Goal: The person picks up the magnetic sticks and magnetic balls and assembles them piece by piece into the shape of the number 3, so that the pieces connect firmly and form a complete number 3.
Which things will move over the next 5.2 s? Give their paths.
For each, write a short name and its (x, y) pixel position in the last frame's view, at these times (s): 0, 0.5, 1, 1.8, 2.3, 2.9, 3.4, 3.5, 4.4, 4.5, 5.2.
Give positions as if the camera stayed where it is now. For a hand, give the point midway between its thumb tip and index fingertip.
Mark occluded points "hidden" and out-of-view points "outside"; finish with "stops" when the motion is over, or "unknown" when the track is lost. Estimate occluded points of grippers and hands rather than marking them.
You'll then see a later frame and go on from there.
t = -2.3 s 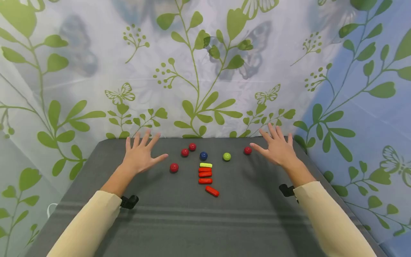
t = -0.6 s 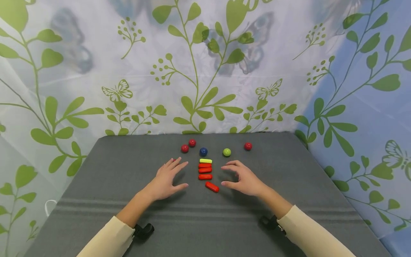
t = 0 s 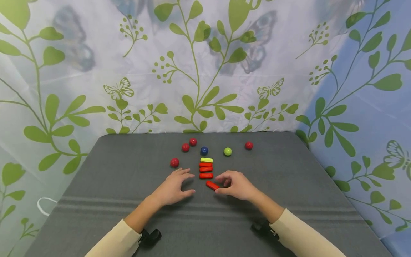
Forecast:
red magnetic stick: (213, 186) (212, 187) (211, 189) (204, 199) stops
left hand: (197, 185) (197, 190) (199, 191) (203, 201) stops
right hand: (218, 187) (217, 191) (217, 193) (209, 203) (208, 203) (212, 201) (220, 189) (223, 186) (250, 153) (253, 151) (255, 144)

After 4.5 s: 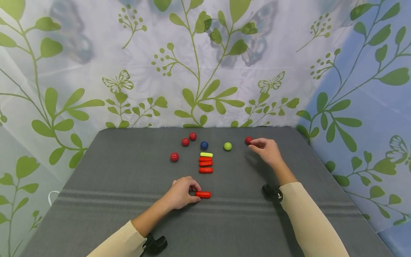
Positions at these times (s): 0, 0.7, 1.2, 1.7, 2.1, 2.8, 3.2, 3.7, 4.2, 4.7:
red magnetic ball: (249, 141) (248, 141) (248, 140) (249, 139) (248, 140) (250, 142) (250, 146) (249, 151) (245, 159) (240, 169)
right hand: (253, 145) (255, 139) (252, 138) (252, 139) (252, 140) (254, 142) (254, 145) (252, 152) (248, 161) (244, 171)

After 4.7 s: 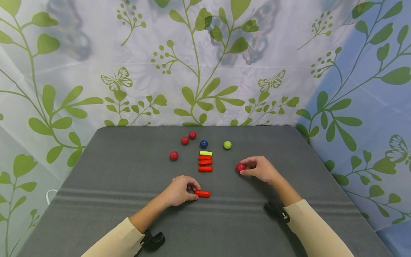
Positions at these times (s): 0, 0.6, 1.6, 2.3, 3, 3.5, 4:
red magnetic ball: (240, 168) (232, 181) (216, 191) stops
left hand: (202, 196) (203, 196) (203, 195) (203, 195) (190, 186) (177, 171) (175, 162)
right hand: (244, 170) (236, 183) (219, 193) (219, 193) stops

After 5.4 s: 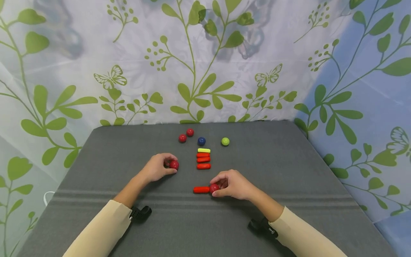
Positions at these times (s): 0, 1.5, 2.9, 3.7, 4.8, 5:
red magnetic ball: (174, 164) (189, 187) stops
left hand: (179, 167) (193, 191) (200, 191) stops

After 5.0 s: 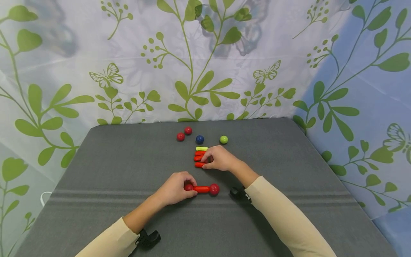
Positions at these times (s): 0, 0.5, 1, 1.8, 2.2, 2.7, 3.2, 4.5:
red magnetic stick: (201, 165) (206, 166) (210, 169) (214, 171) (214, 173) (213, 174) stops
right hand: (205, 166) (210, 168) (214, 170) (215, 171) (216, 173) (216, 174) (217, 177) (221, 172)

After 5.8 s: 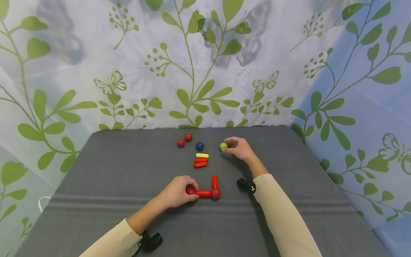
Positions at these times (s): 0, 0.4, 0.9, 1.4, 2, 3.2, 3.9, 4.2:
lime green magnetic ball: (223, 146) (223, 146) (223, 147) (224, 150) (225, 156) (219, 167) (217, 171) (217, 172)
right hand: (226, 146) (226, 147) (226, 147) (227, 150) (228, 156) (223, 167) (221, 172) (221, 172)

